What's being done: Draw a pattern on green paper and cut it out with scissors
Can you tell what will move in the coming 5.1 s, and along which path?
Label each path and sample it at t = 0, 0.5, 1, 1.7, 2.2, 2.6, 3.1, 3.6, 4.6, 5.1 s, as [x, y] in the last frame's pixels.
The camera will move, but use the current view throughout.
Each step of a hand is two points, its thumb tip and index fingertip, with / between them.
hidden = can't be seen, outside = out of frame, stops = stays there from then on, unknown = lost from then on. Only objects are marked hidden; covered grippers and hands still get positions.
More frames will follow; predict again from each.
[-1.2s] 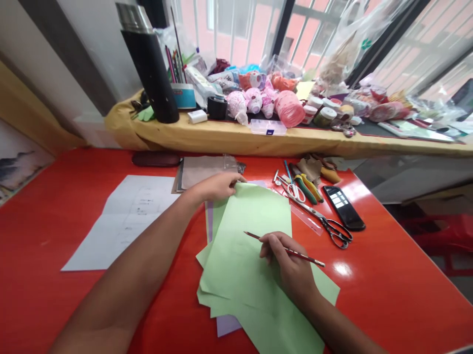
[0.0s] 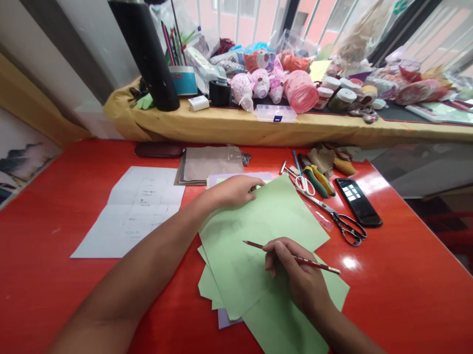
red and black pencil: [292, 257] [293, 228] [287, 228] [285, 230] stops
left hand: [253, 196]/[266, 190] [262, 191]/[267, 190] stops
right hand: [274, 239]/[264, 254] [274, 212]/[265, 222] [267, 215]/[259, 223] [264, 216]/[257, 225] [264, 217]/[256, 225] [263, 218]/[256, 226] [266, 217]/[258, 224] [264, 218]/[257, 226] stops

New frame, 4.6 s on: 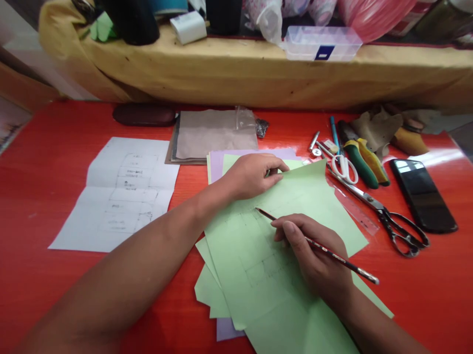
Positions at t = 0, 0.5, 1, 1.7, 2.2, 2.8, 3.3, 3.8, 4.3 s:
red and black pencil: [316, 245] [317, 246] [317, 246] [318, 248] [319, 248] [320, 246] [317, 245] [336, 243] [314, 252]
right hand: [284, 221]/[271, 229] [284, 222]/[271, 231] [283, 223]/[270, 231] [284, 225]/[272, 232] [285, 224]/[272, 232] [286, 219]/[274, 227] [284, 219]/[272, 227] [305, 216]/[289, 224] [279, 227]/[264, 237]

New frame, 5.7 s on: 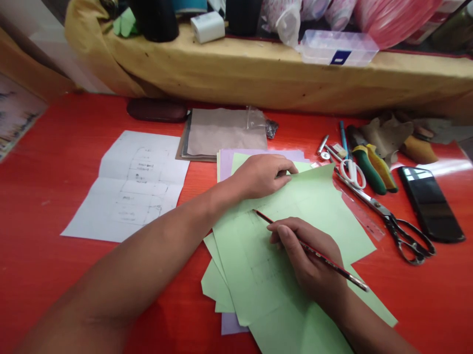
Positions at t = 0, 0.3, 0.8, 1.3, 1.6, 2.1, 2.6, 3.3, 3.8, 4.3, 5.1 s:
red and black pencil: [310, 250] [310, 250] [313, 250] [324, 249] [316, 251] [312, 250] [310, 250] [311, 250] [317, 251] [314, 254] [313, 254]
right hand: [280, 226]/[268, 233] [279, 226]/[269, 233] [282, 227]/[270, 233] [292, 223]/[278, 231] [284, 227]/[270, 233] [281, 226]/[269, 231] [280, 228]/[268, 233] [279, 228]/[268, 233] [284, 229]/[272, 235] [281, 231]/[268, 237] [280, 231]/[267, 236]

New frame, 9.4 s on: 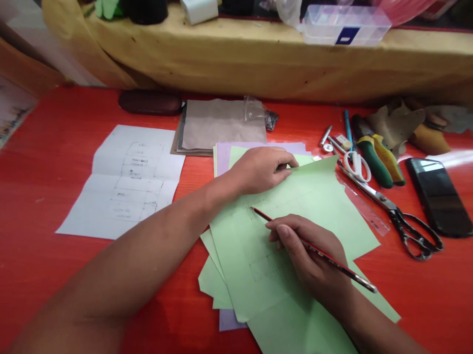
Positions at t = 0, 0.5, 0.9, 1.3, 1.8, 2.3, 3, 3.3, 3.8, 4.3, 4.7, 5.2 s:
red and black pencil: [313, 249] [314, 248] [313, 249] [315, 250] [332, 252] [373, 260] [325, 277] [323, 282] [321, 284] [317, 282] stops
green paper sheet with pencil sketch: [283, 235] [283, 235] [283, 235] [283, 235] [284, 234] [282, 219] [277, 230] [277, 227] [276, 225] stops
right hand: [279, 226]/[267, 231] [279, 223]/[268, 229] [279, 224]/[267, 230] [280, 227]/[267, 232] [297, 227]/[280, 233] [335, 225]/[312, 234] [286, 254]/[273, 266] [281, 259]/[271, 273] [277, 265]/[269, 279] [273, 265]/[265, 279] stops

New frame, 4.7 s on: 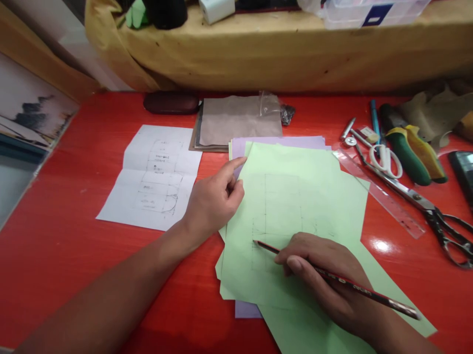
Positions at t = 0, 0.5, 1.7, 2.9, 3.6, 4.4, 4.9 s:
red and black pencil: [336, 278] [337, 278] [335, 279] [377, 268] [333, 274] [328, 272] [327, 271]
green paper sheet with pencil sketch: [292, 218] [292, 218] [292, 218] [284, 213] [282, 209] stops
left hand: [237, 183]/[244, 161] [238, 183]/[245, 161] [238, 183]/[246, 162] [232, 176]/[235, 151] [232, 173]/[233, 147] [233, 175]/[236, 151] [234, 175]/[236, 151]
right hand: [288, 257]/[281, 272] [289, 256]/[281, 270] [288, 258]/[280, 272] [319, 232]/[302, 247] [293, 246]/[278, 259] [288, 244]/[275, 258] [286, 244]/[275, 257]

